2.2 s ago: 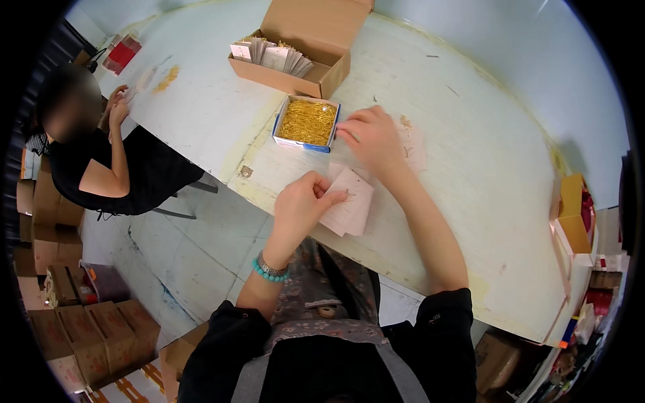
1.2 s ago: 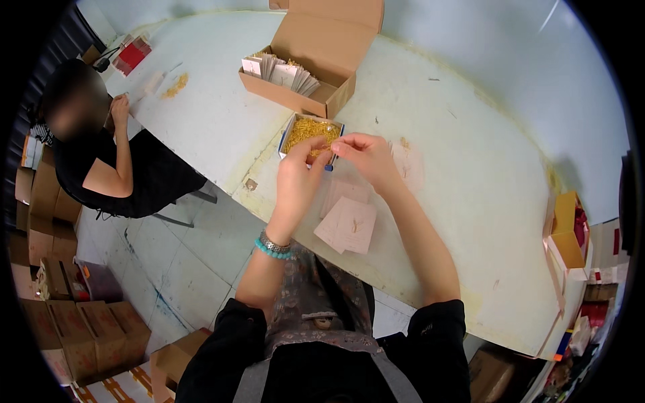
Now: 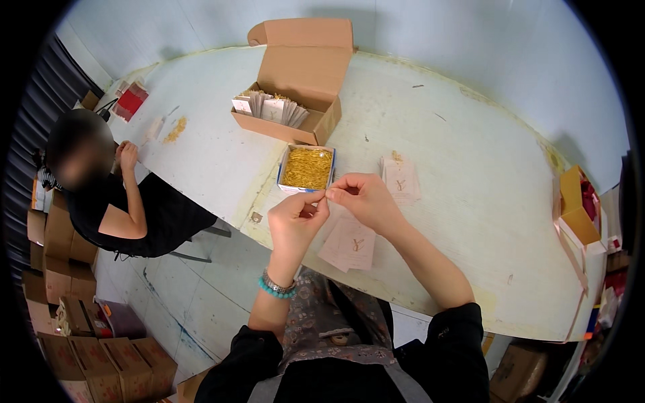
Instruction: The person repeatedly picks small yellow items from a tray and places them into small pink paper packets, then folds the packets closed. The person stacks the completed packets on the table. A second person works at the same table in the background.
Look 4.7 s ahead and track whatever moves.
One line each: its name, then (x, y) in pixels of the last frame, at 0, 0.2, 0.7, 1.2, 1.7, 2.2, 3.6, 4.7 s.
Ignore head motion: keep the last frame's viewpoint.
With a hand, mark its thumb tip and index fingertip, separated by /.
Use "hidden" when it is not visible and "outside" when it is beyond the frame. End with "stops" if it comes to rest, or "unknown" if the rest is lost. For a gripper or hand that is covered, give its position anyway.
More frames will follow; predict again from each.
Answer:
pink paper tag: (357, 245) (357, 245) (357, 245) (357, 245) (336, 223) (340, 219) (366, 218) (371, 231)
small gold safety pin: (326, 194) (328, 194) (326, 195) (362, 209) (360, 211) (352, 208) (385, 174) (380, 214)
left hand: (323, 200)/(319, 193) (321, 200)/(320, 194) (320, 206)/(320, 195) (349, 225)/(346, 213) (339, 229)/(325, 214) (336, 210)/(327, 203) (359, 216)/(346, 221) (365, 233)/(362, 228)
right hand: (331, 194)/(332, 196) (332, 193)/(332, 195) (336, 199)/(330, 195) (366, 211)/(362, 208) (365, 212)/(366, 211) (359, 209)/(361, 210) (386, 180)/(386, 180) (383, 217)/(376, 208)

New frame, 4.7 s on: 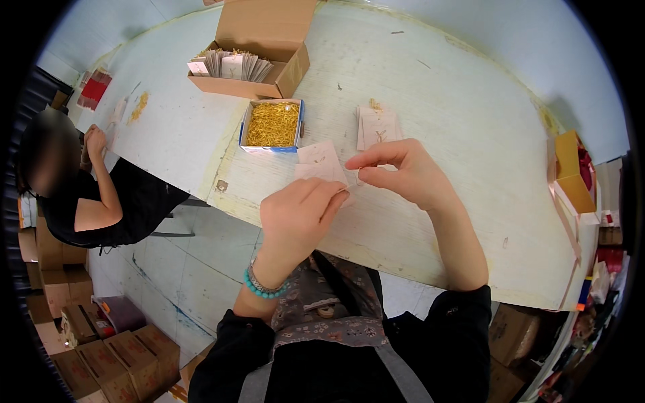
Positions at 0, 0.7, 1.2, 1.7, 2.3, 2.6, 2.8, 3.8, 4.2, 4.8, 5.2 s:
pink paper tag: (344, 195) (373, 135) (374, 129) (374, 129) (374, 129) (374, 129) (374, 129) (374, 129) (374, 129) (374, 129) hidden
pink paper tag: hidden (307, 194) (307, 194) (307, 194) (307, 194) (307, 194) (307, 194) (307, 194) (305, 181) (311, 174) (354, 162)
small gold safety pin: hidden hidden hidden (282, 121) (276, 118) (291, 148) (290, 172) (320, 155) (318, 157) (319, 155) (350, 127)
left hand: (341, 195)/(337, 189) (290, 188)/(282, 173) (280, 183)/(273, 173) (276, 141)/(266, 126) (270, 129)/(268, 122) (284, 155)/(284, 144) (291, 174)/(286, 166) (306, 171)/(297, 173) (305, 177)/(287, 192) (312, 181)/(291, 190) (338, 187)/(331, 189)
right hand: (361, 175)/(352, 164) (377, 103)/(377, 93) (286, 130)/(287, 127) (283, 118)/(284, 119) (283, 114)/(284, 116) (292, 140)/(290, 151) (295, 164)/(288, 176) (326, 154)/(328, 151) (323, 153)/(326, 157) (324, 154)/(330, 158) (355, 117)/(355, 122)

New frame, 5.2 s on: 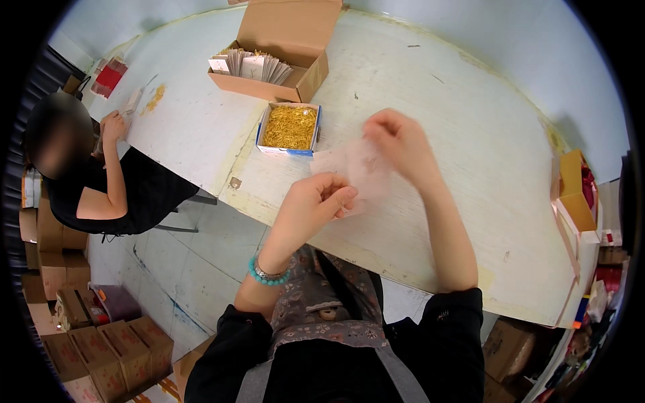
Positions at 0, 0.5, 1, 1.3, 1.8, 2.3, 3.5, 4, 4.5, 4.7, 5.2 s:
pink paper tag: (368, 169) (394, 143) (394, 143) (394, 143) (394, 143) (394, 143) (394, 143) (394, 143) (394, 143) (394, 143) hidden
pink paper tag: hidden (327, 184) (327, 184) (327, 184) (327, 184) (327, 184) (327, 184) (326, 176) (334, 174) (339, 175) (358, 171)
small gold safety pin: hidden hidden (298, 114) (308, 156) (306, 174) (307, 175) (345, 148) (333, 153) (340, 151) (343, 150) (355, 132)
left hand: (351, 192)/(344, 193) (313, 185)/(310, 180) (297, 173)/(295, 167) (303, 162)/(300, 149) (311, 176)/(305, 168) (309, 178)/(304, 172) (324, 177)/(308, 178) (320, 180)/(306, 184) (331, 182)/(319, 181) (334, 183)/(322, 182) (346, 186)/(341, 182)
right hand: (372, 126)/(371, 131) (323, 131)/(323, 126) (299, 120)/(303, 121) (308, 154)/(313, 160) (316, 165)/(310, 179) (319, 165)/(310, 185) (348, 143)/(346, 143) (339, 154)/(340, 155) (346, 152)/(348, 149) (348, 152)/(349, 148) (361, 133)/(357, 127)

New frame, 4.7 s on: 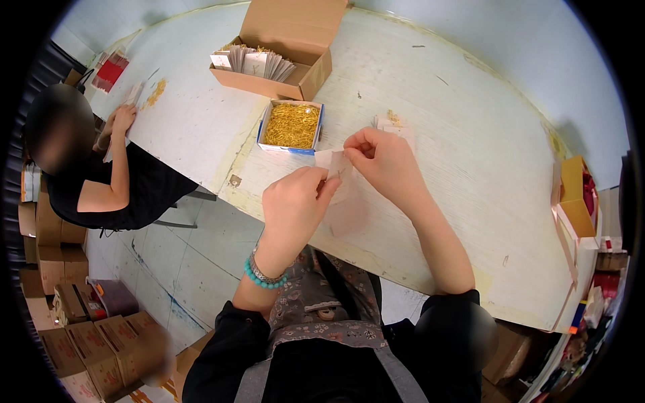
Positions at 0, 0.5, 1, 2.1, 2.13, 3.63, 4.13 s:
pink paper tag: (341, 176) (360, 172) (386, 136) (402, 145) stops
pink paper tag: hidden hidden (342, 209) (325, 175) (326, 174) (314, 195) (303, 197)
small gold safety pin: (345, 150) (357, 131) (395, 114) hidden hidden hidden hidden
small gold safety pin: hidden hidden hidden (303, 120) (304, 119) (318, 174) (321, 179)
left hand: (335, 183)/(323, 182) (347, 186)/(342, 182) (320, 198)/(313, 185) (320, 168)/(312, 156) (321, 167)/(313, 155) (318, 171)/(315, 163) (300, 155)/(291, 139)
right hand: (350, 152)/(351, 148) (363, 133)/(359, 127) (404, 114)/(400, 112) (306, 123)/(308, 121) (307, 120)/(309, 118) (326, 179)/(324, 178) (325, 178)/(328, 180)

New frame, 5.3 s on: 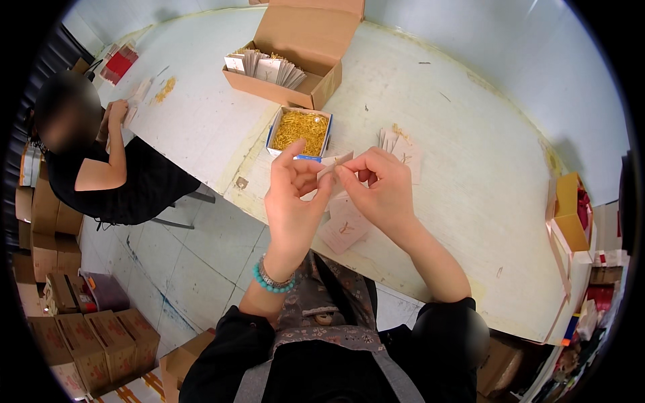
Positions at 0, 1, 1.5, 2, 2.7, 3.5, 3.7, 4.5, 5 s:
pink paper tag: (336, 165) (366, 173) (404, 161) stops
pink paper tag: (345, 228) (345, 228) (349, 224) (342, 207) (337, 192) (337, 192) (337, 192) (336, 185) (343, 181)
small gold safety pin: (337, 168) (363, 151) (397, 129) hidden hidden hidden hidden hidden hidden
small gold safety pin: hidden hidden hidden hidden (313, 122) (327, 161) (326, 162) (348, 175) (349, 167)
left hand: (328, 176)/(302, 142) (350, 177)/(339, 158) (346, 225)/(339, 196) (339, 212)/(323, 198) (317, 165)/(306, 146) (322, 169)/(323, 158) (321, 171)/(323, 160) (330, 191)/(316, 186) (332, 192)/(321, 189)
right hand: (342, 171)/(350, 175) (367, 150)/(367, 142) (408, 132)/(412, 124) (309, 144)/(310, 139) (317, 122)/(315, 124) (331, 160)/(331, 166) (333, 161)/(331, 168) (352, 174)/(359, 180) (352, 163)/(357, 169)

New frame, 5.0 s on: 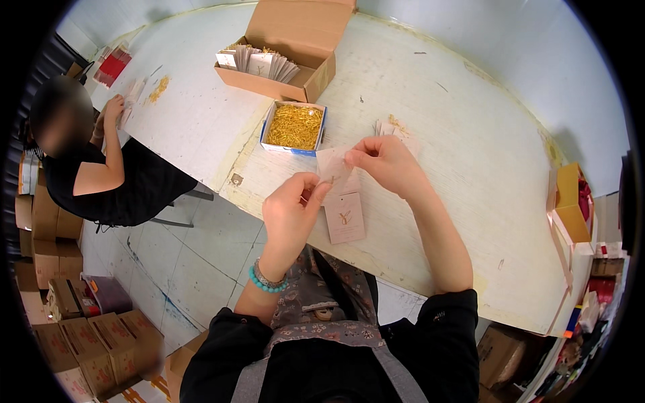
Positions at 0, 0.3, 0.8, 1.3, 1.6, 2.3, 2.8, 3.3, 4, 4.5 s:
pink paper tag: (338, 174) (347, 166) (374, 159) (405, 152) (405, 152) (405, 152) (405, 152) (405, 152) hidden hidden
pink paper tag: (345, 218) (345, 218) (345, 218) (344, 212) (343, 183) (344, 186) (344, 186) (335, 178) (343, 177) (361, 182)
small gold safety pin: (345, 159) (350, 140) hidden hidden hidden hidden hidden hidden hidden hidden
small gold safety pin: hidden hidden hidden (297, 127) (332, 118) (329, 171) (345, 152) (348, 161) (351, 157) (359, 149)
left hand: (328, 186)/(316, 183) (349, 189)/(337, 185) (341, 211)/(319, 192) (335, 208)/(318, 196) (328, 175)/(314, 159) (320, 177)/(322, 169) (334, 179)/(321, 175) (325, 176)/(314, 186) (330, 185)/(321, 179) (347, 196)/(341, 192)
right hand: (347, 155)/(353, 161) (356, 133)/(358, 133) (357, 124)/(359, 116) (303, 127)/(301, 125) (335, 116)/(332, 119) (335, 169)/(332, 171) (347, 153)/(347, 156) (350, 159)/(354, 163) (353, 155)/(361, 163) (365, 142)/(367, 144)

